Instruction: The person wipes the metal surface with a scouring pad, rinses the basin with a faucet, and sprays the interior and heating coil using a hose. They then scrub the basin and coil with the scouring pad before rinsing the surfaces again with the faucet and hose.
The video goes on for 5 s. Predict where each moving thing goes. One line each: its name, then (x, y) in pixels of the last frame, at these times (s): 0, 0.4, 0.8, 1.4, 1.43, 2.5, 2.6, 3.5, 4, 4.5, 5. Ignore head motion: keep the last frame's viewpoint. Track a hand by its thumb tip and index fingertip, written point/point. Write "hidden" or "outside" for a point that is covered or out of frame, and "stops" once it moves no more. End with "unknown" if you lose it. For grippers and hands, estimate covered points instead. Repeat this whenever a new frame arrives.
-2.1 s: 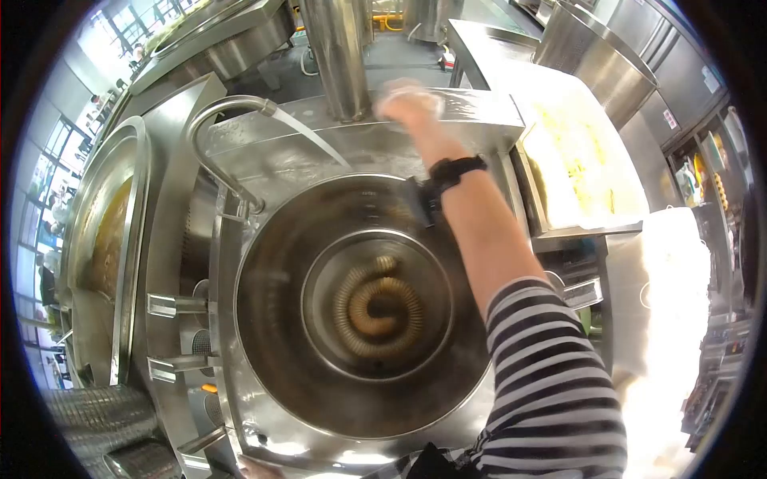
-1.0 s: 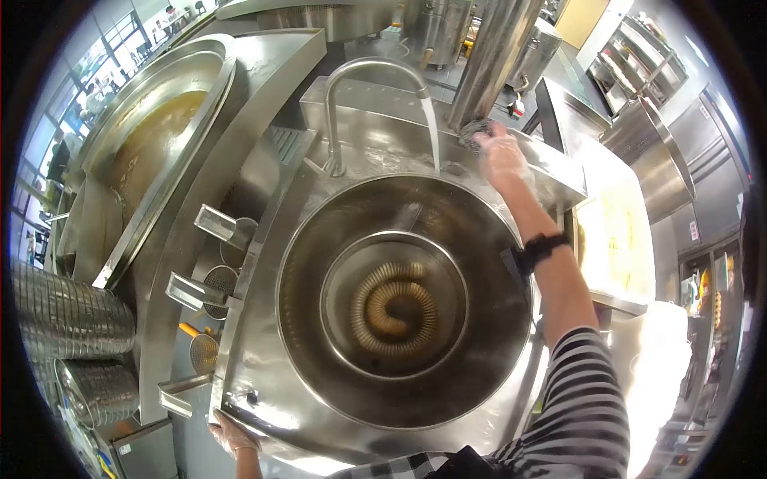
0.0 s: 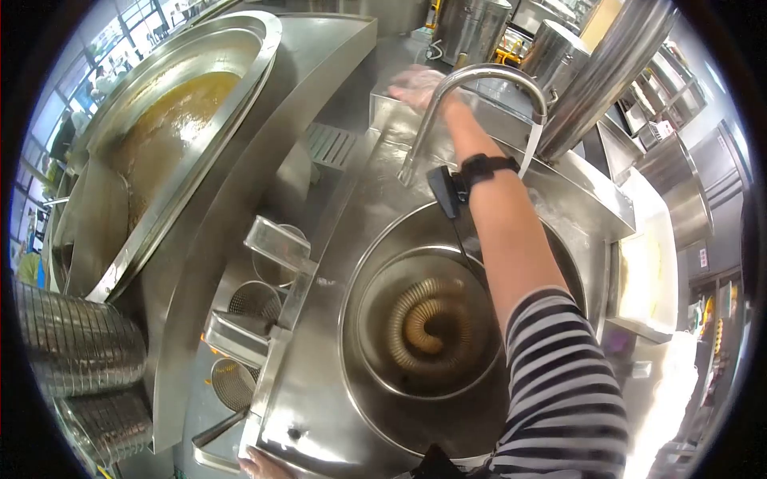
steel wool scouring pad: (410, 81) (490, 114) (356, 178) (366, 223) (361, 229) (522, 251) (485, 235) (393, 286) (365, 327) (381, 305) (404, 275)
left hand: (246, 449)/(250, 445) (246, 448)/(250, 446) (247, 449)/(244, 453) (248, 445)/(244, 448) (247, 445)/(243, 447) (246, 446)/(242, 451) (246, 446)/(243, 450) (269, 465)/(240, 455) (247, 450)/(260, 449) (243, 463)/(231, 467) (227, 453)/(230, 448)
right hand: (401, 92)/(406, 83) (468, 122)/(475, 116) (349, 188)/(348, 180) (372, 234)/(363, 226) (372, 245)/(364, 235) (507, 244)/(506, 242) (479, 237)/(469, 243) (392, 286)/(391, 285) (365, 333)/(368, 324) (379, 316)/(381, 314) (409, 278)/(409, 278)

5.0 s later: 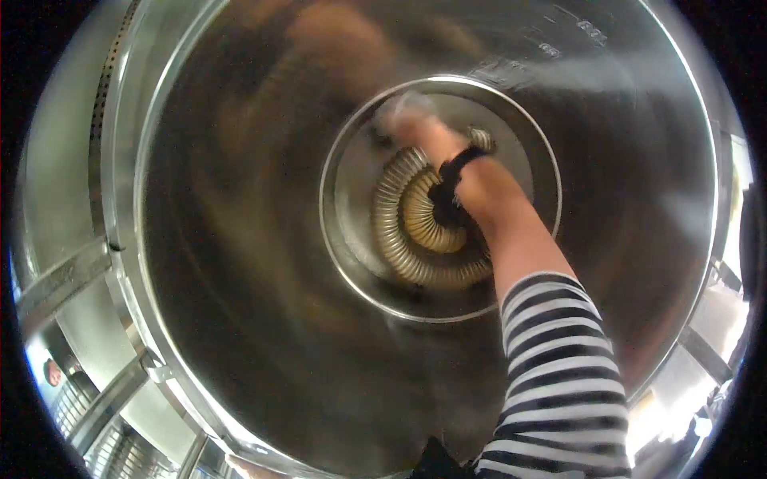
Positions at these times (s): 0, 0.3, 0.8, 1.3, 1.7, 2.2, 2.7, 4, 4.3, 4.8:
steel wool scouring pad: (387, 126) (509, 160) (523, 240) (354, 306) (454, 418) outside (513, 476) hidden hidden hidden
grey hose with spray nozzle: hidden hidden hidden hidden hidden hidden hidden (493, 376) (493, 376) (479, 352)
left hand: (226, 456)/(231, 441) (220, 453)/(226, 439) (232, 449)/(227, 444) (225, 455)/(226, 447) (223, 455)/(225, 447) (224, 450)/(230, 442) (263, 441)/(245, 433) (471, 465)/(466, 466) (473, 425)/(462, 418) (483, 381)/(479, 374)
right hand: (397, 129)/(397, 128) (511, 160)/(508, 156) (528, 256)/(524, 251) (390, 336)/(377, 327) (447, 423)/(431, 402) outside outside/(517, 476) (507, 469)/(512, 467) (488, 434)/(487, 429) (477, 384)/(478, 384)

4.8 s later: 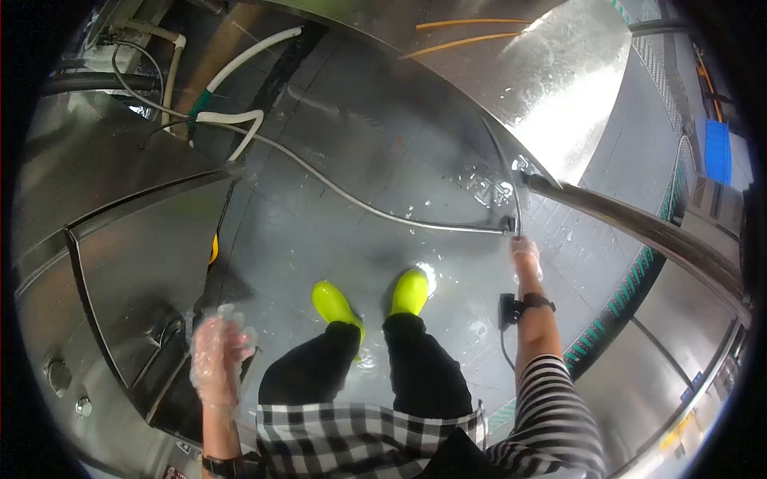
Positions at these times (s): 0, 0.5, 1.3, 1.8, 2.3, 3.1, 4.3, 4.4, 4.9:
grey hose with spray nozzle: (401, 220) (473, 414) hidden hidden hidden hidden hidden hidden hidden
left hand: (221, 330)/(225, 319) (413, 267)/(423, 253) unknown
right hand: (510, 243)/(517, 239) (500, 449)/(508, 441) outside unknown

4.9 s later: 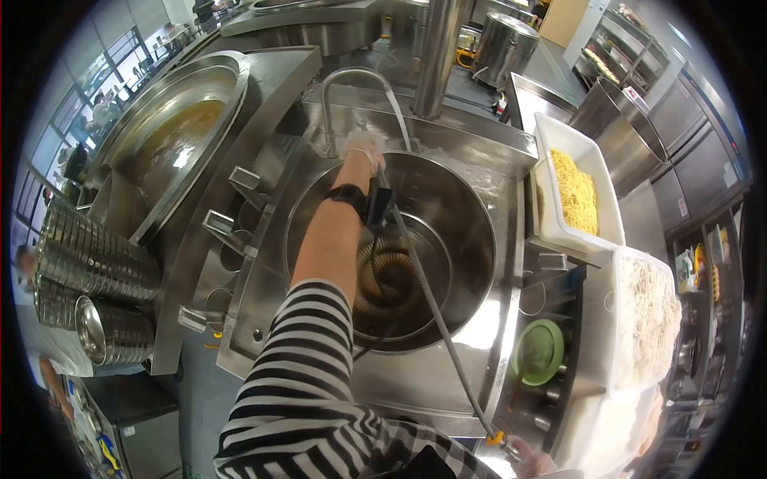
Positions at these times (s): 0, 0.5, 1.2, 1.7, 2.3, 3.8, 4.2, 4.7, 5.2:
grey hose with spray nozzle: (431, 302) (435, 315) (473, 329) (489, 322) (492, 325) (406, 359) (400, 424) outside (397, 475)
left hand: (375, 141)/(372, 148) (419, 144)/(412, 145) (469, 180)/(467, 175) (497, 161)/(488, 164) (517, 174)/(512, 178) (308, 217)/(315, 216) (273, 312)/(277, 305) (286, 396)/(299, 393) (392, 405)/(398, 403)
right hand: (519, 456)/(519, 445) (507, 472)/(510, 457) (508, 476)/(507, 467) (511, 476)/(510, 456) (506, 474)/(503, 461) (536, 457)/(530, 450) (535, 472)/(532, 464) outside/(531, 476) outside/(535, 476)

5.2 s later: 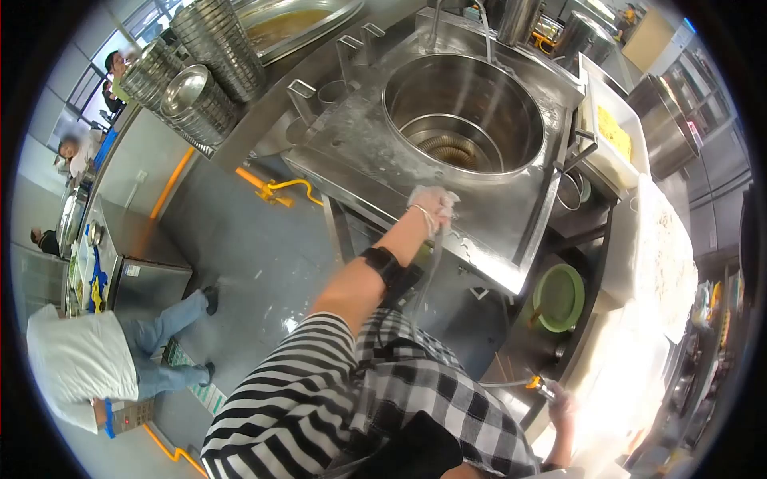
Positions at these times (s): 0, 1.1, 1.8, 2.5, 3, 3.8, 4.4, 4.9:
grey hose with spray nozzle: (419, 311) (343, 271) (299, 212) (303, 229) (385, 259) (454, 170) (454, 141) (398, 154)
left hand: (449, 195)/(454, 196) (266, 156)/(267, 153) (263, 130)/(267, 127) (259, 139)/(264, 136) (383, 92)/(387, 86) (471, 65)/(470, 62) (431, 47)/(426, 43) (413, 81)/(414, 90)
right hand: (555, 398)/(551, 385) (518, 353)/(520, 324) (455, 298)/(470, 271) (485, 334)/(490, 312) (543, 372)/(537, 356) (562, 336)/(551, 319) (564, 303)/(551, 288) (563, 304)/(551, 293)

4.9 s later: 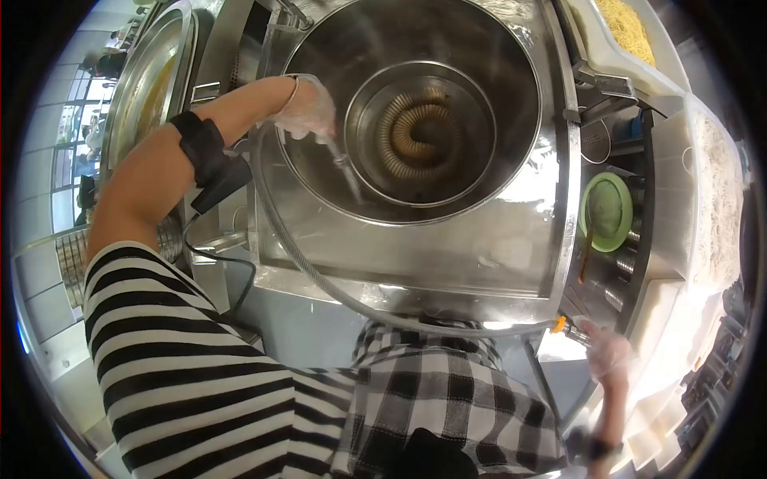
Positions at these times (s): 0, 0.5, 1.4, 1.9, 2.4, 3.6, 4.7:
grey hose with spray nozzle: (342, 297) (382, 274) (370, 282) (388, 232) (368, 266) (400, 279) (410, 252)
left hand: (295, 119)/(307, 124) (426, 72)/(434, 69) (439, 87)/(455, 85) (305, 48)/(312, 43) (334, 86)/(334, 83) (375, 133)/(378, 130) (355, 112)/(354, 107)
right hand: (599, 342)/(586, 326) (595, 351)/(583, 335) (589, 356)/(578, 336) (588, 352)/(578, 336) (592, 353)/(580, 331) (592, 342)/(578, 322) (567, 356)/(569, 337)

